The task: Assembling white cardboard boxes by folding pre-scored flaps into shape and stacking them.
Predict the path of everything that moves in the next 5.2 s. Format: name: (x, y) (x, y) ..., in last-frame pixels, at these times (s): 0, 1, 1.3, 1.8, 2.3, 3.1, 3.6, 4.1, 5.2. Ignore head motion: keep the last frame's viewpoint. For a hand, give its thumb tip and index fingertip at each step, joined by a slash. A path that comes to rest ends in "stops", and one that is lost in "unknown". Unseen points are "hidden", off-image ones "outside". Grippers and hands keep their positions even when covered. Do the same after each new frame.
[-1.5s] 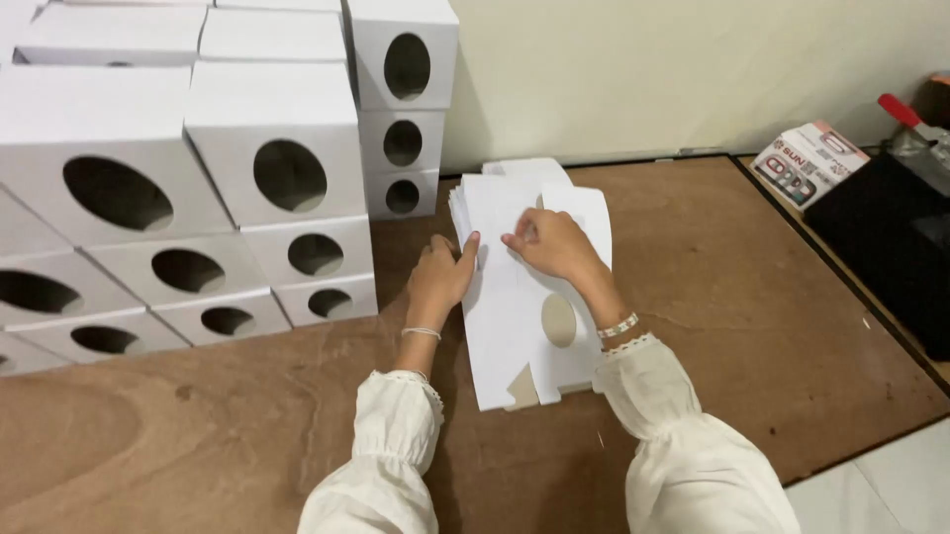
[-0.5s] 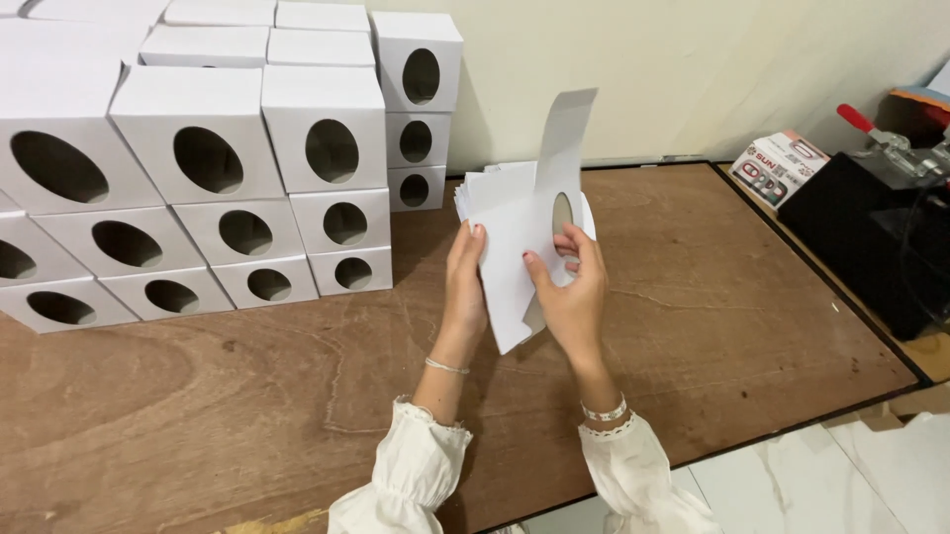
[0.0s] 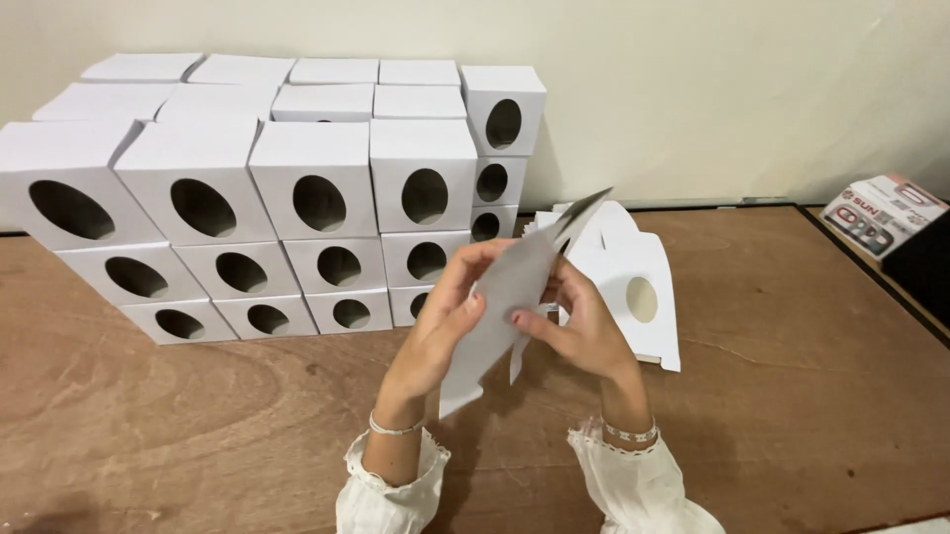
white cardboard box with oval window: (508, 304) (507, 263) (500, 281) (510, 288) (516, 317) (499, 284) (482, 276) (503, 283) (488, 342)
left hand: (482, 295)/(510, 252) (424, 288)/(422, 315) (388, 270)/(400, 310) (391, 279)/(403, 320) (440, 379)/(493, 265) (517, 367)/(488, 258) (504, 330)/(449, 242) (514, 327)/(498, 266) (409, 354)/(422, 245)
right hand: (508, 320)/(527, 283) (541, 265)/(558, 252) (603, 258)/(584, 299) (620, 264)/(600, 311) (616, 263)/(614, 310) (531, 298)/(540, 294) (486, 320)/(493, 345) (502, 310)/(503, 306) (593, 378)/(558, 334)

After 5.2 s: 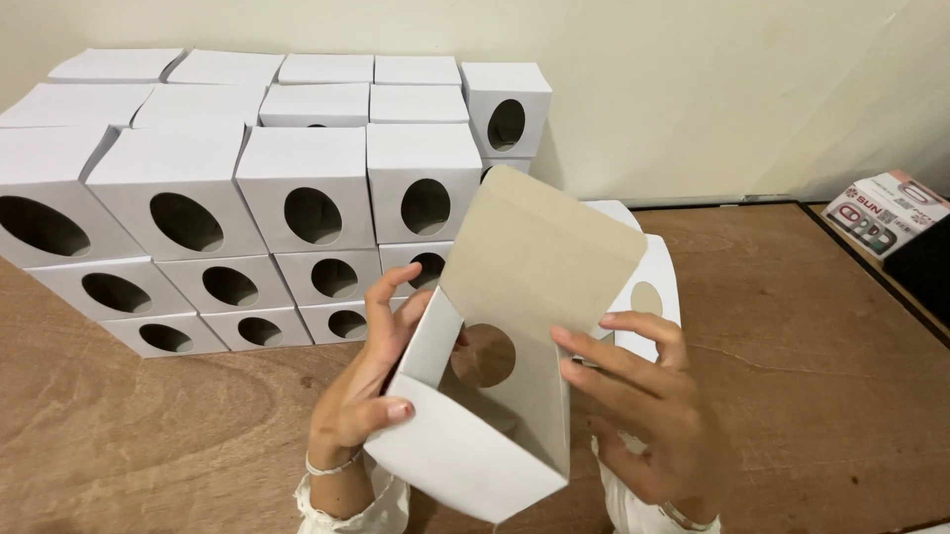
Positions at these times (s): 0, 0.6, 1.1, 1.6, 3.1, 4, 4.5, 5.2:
white cardboard box with oval window: (493, 378) (507, 398) (494, 325) (500, 360) (533, 399) (504, 437) (521, 440) (484, 365)
left hand: (408, 401)/(420, 269) (454, 325)/(448, 259) (503, 350)/(485, 363) (517, 359)/(496, 369) (498, 356)/(496, 307) (527, 377)/(518, 381) (495, 349)/(497, 366) (390, 306)/(349, 284)
right hand: (605, 410)/(569, 369) (565, 403)/(612, 418) (562, 359)/(563, 341) (540, 347)/(545, 362) (563, 347)/(587, 305) (539, 373)/(533, 376) (575, 360)/(589, 364) (524, 402)/(523, 297)

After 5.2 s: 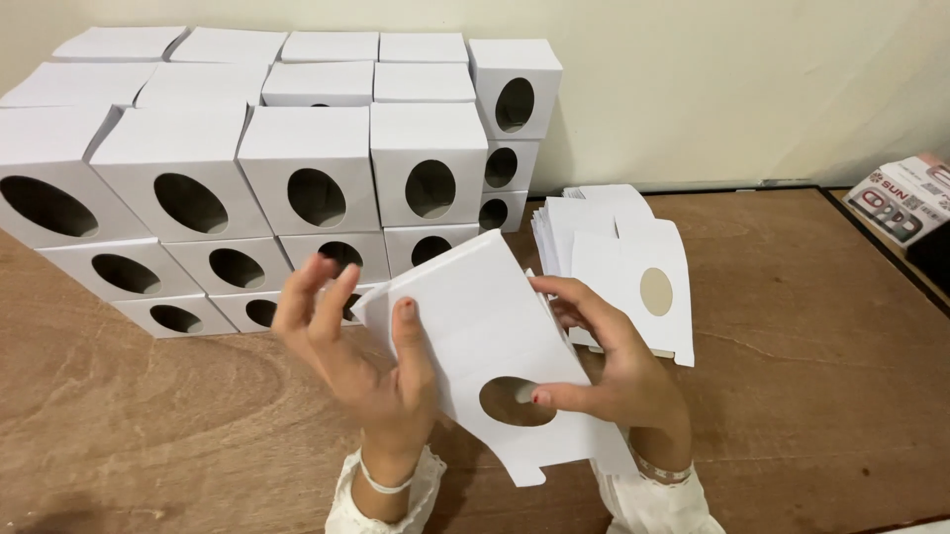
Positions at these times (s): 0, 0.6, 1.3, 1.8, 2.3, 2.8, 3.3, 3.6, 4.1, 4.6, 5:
white cardboard box with oval window: (490, 356) (514, 326) (527, 370) (526, 371) (542, 372) (528, 384) (545, 395) (548, 390) (537, 375) (547, 386) (547, 392)
left hand: (393, 295)/(351, 272) (515, 351)/(519, 301) (533, 374)/(535, 315) (515, 369)/(535, 320) (542, 366)/(525, 323) (540, 384)/(527, 366) (517, 408)/(541, 382) (535, 477)/(485, 260) (544, 418)/(546, 332) (553, 430)/(553, 347) (563, 445)/(561, 353)
right hand: (531, 393)/(531, 285) (547, 378)/(582, 270) (567, 388)/(570, 384) (559, 414)/(540, 308) (566, 376)/(555, 324) (580, 368)/(561, 351) (624, 403)/(604, 393) (634, 459)/(615, 437) (614, 357)/(608, 349) (623, 379)/(616, 365) (603, 362)/(597, 354)

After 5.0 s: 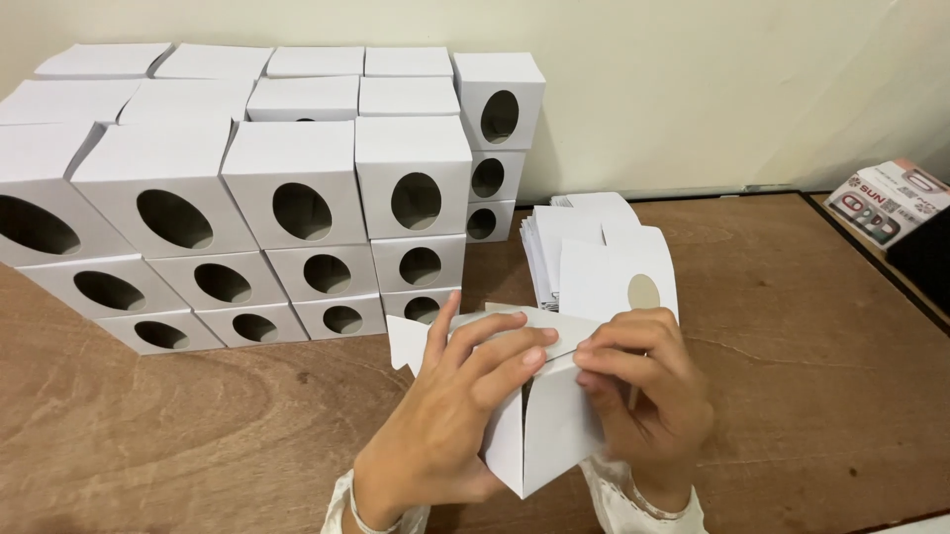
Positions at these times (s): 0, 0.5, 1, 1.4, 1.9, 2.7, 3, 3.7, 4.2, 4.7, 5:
white cardboard box with oval window: (531, 398) (535, 388) (525, 310) (497, 325) (514, 360) (553, 385) (533, 397) (541, 398) (546, 401) (548, 343) (555, 341)
left hand: (549, 450)/(543, 359) outside/(516, 419) (491, 389)/(505, 362) (449, 417)/(387, 272) (446, 374)/(459, 334) (518, 433)/(526, 359) (481, 424)/(453, 435) (439, 491)/(470, 452) (453, 378)/(483, 390) (520, 430)/(536, 339) (537, 433)/(545, 416)
right hand: (586, 367)/(580, 359) (654, 380)/(561, 299) (611, 368)/(584, 316) (603, 442)/(585, 400) (582, 391)/(587, 315) (644, 393)/(632, 386) (623, 378)/(605, 387) (729, 374)/(632, 404) (697, 348)/(655, 384) (668, 269)/(636, 339) (658, 264)/(630, 338)

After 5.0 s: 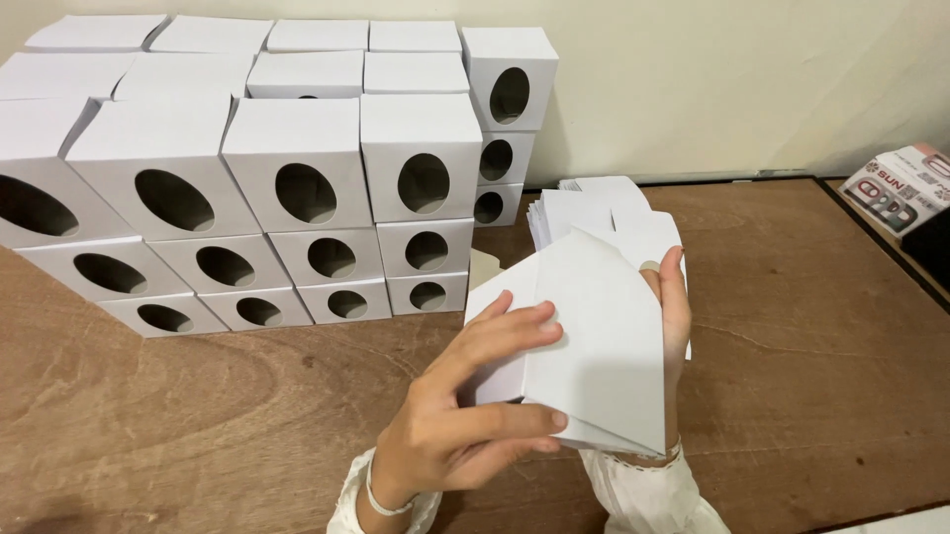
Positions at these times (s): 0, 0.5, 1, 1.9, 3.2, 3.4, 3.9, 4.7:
white cardboard box with oval window: (572, 341) (575, 346) (563, 358) (529, 345) (531, 375) (538, 400) (522, 337) (522, 339)
left hand: (554, 442)/(562, 423) (520, 429)/(526, 404) (559, 395)/(550, 342) (557, 400)/(522, 382) (469, 406)/(489, 398) (406, 324)/(469, 264) (512, 361)/(458, 277) (539, 415)/(549, 383)
right hand: (680, 260)/(647, 337) (705, 275)/(666, 346) (643, 370)/(637, 393) (581, 396)/(583, 402) (620, 410)/(620, 413) (681, 441)/(650, 433) (610, 318)/(590, 306) (558, 407)/(538, 354)

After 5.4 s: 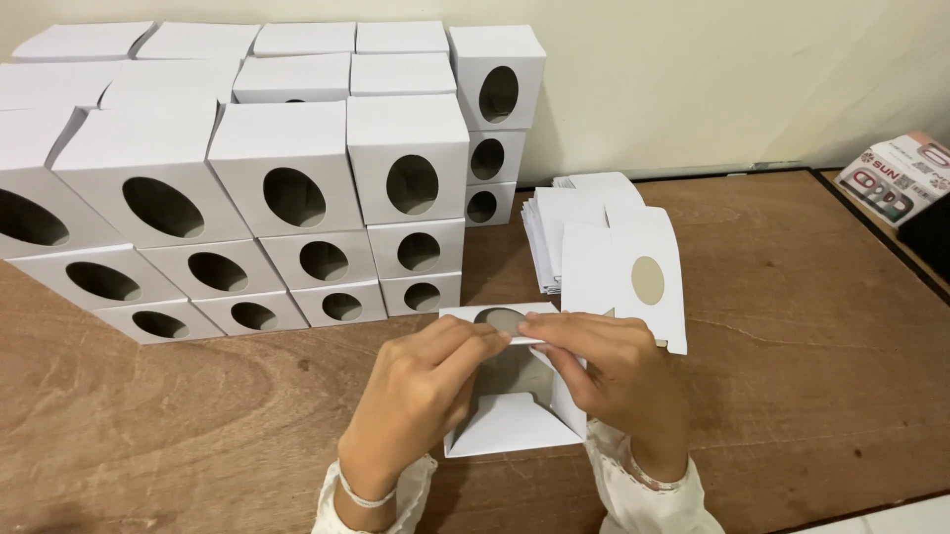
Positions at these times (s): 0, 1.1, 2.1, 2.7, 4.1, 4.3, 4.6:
white cardboard box with oval window: (512, 378) (514, 376) (534, 388) (512, 344) (527, 314) (532, 300) (496, 284)
left hand: (468, 347)/(499, 342) (478, 333)/(475, 343) (458, 368)/(487, 333) (492, 341)/(471, 294) (489, 362)/(440, 266) (482, 361)/(418, 249) (500, 349)/(544, 293)
right hand: (546, 340)/(526, 332) (541, 333)/(533, 334) (597, 329)/(556, 316) (537, 374)/(553, 320) (565, 382)/(594, 223) (560, 381)/(601, 234) (547, 347)/(594, 224)

